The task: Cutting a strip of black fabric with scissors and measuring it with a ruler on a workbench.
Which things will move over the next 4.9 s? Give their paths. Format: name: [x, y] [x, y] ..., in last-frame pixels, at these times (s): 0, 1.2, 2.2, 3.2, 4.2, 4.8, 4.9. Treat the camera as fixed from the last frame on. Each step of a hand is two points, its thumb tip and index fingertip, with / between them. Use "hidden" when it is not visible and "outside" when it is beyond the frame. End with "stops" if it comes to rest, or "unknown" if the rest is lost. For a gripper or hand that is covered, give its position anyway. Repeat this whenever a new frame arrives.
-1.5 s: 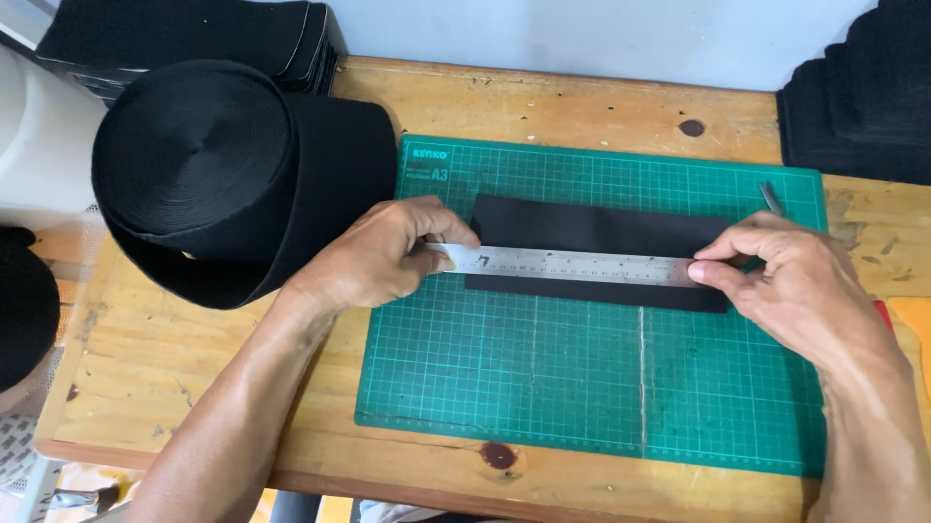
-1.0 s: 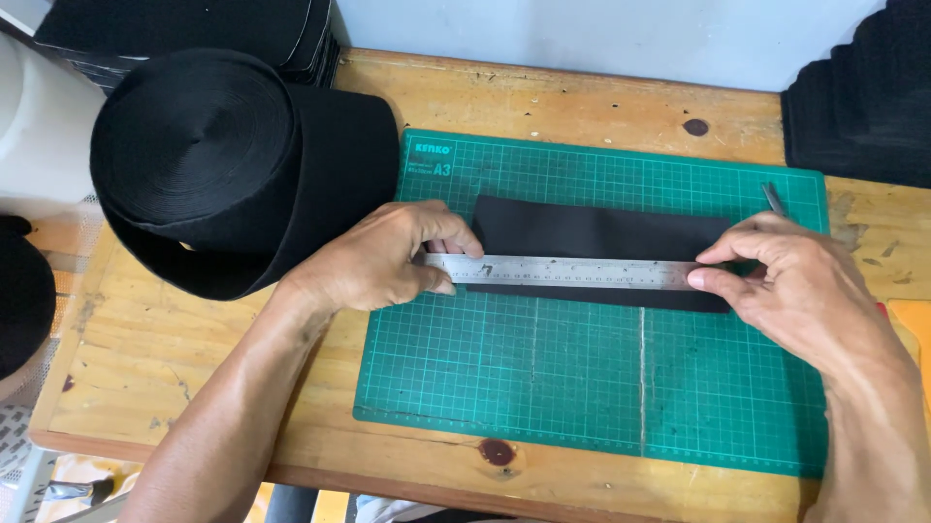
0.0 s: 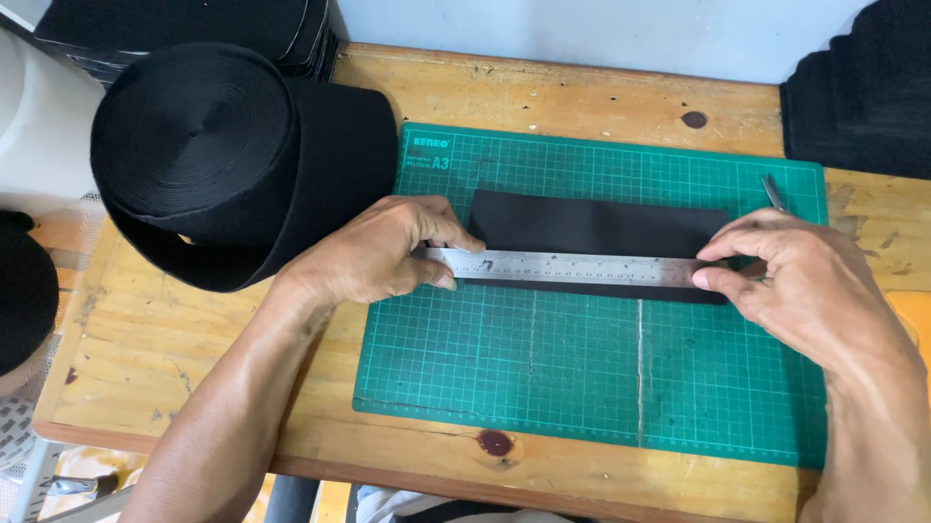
right hand: [700, 279]/[698, 267] [741, 272]/[715, 282] [736, 236]/[728, 228] [721, 243]/[719, 242] [734, 242]/[718, 240] [728, 270]/[721, 257] [727, 271]/[721, 258]

